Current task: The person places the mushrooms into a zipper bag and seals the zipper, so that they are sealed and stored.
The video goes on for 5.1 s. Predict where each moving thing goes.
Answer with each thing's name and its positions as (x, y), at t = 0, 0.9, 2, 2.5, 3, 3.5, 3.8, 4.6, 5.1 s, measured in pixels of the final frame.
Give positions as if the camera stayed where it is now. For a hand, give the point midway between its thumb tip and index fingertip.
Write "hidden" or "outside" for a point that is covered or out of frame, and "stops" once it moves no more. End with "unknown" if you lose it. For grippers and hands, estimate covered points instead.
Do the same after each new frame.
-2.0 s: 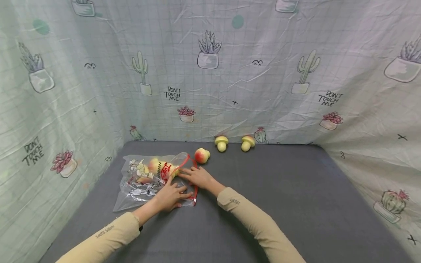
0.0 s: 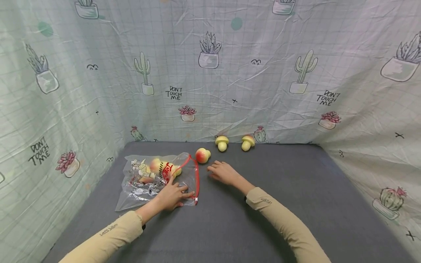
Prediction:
right hand: (208, 174) (238, 156) (247, 144) (244, 144) (244, 146) (243, 148) (244, 149) (244, 152) (246, 152)

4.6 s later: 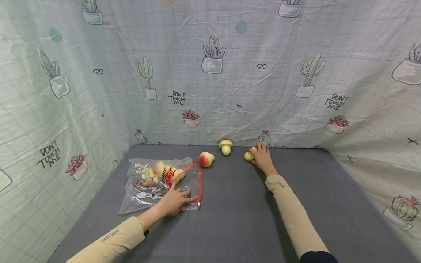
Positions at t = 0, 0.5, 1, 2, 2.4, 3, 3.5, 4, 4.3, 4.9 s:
yellow toy mushroom with reddish cap: (251, 154) (252, 155) (253, 155) (247, 156) (242, 160) (239, 166) (234, 168) (229, 172) (224, 174) (213, 175)
right hand: (248, 156) (250, 156) (251, 156) (244, 159) (237, 161) (234, 168) (229, 172) (225, 174) (220, 176) (208, 176)

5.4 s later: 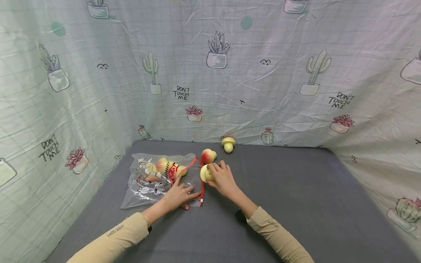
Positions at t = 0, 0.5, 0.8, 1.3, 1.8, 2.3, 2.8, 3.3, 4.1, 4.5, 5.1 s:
yellow toy mushroom with reddish cap: (207, 173) (204, 175) (202, 174) (199, 177) (199, 178) (200, 181) (198, 178) (196, 176) (193, 175) (191, 174) (189, 173)
right hand: (205, 175) (204, 178) (201, 177) (198, 179) (202, 183) (202, 186) (201, 186) (200, 187) (199, 184) (197, 183) (195, 181)

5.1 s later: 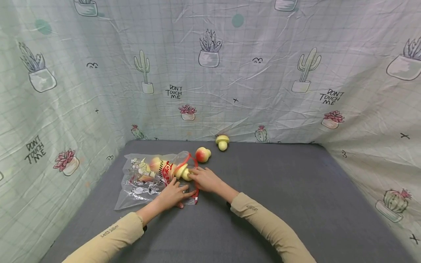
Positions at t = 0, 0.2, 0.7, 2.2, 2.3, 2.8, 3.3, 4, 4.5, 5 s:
yellow toy mushroom with reddish cap: (184, 172) (183, 172) (181, 171) (179, 169) (178, 169) (178, 169) (178, 169) (177, 168) (176, 165) (175, 164)
right hand: (189, 180) (189, 180) (187, 179) (182, 177) (182, 177) (182, 178) (181, 178) (184, 179) (183, 177) (182, 176)

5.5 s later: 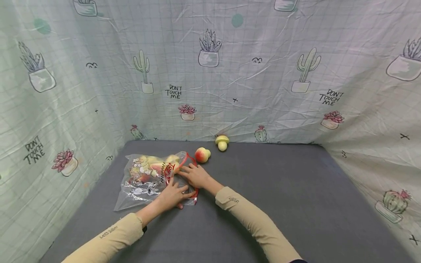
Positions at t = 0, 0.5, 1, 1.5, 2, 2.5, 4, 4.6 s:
right hand: (180, 177) (185, 177) (188, 177) (194, 173) (201, 170) (211, 162) (219, 142) (221, 147)

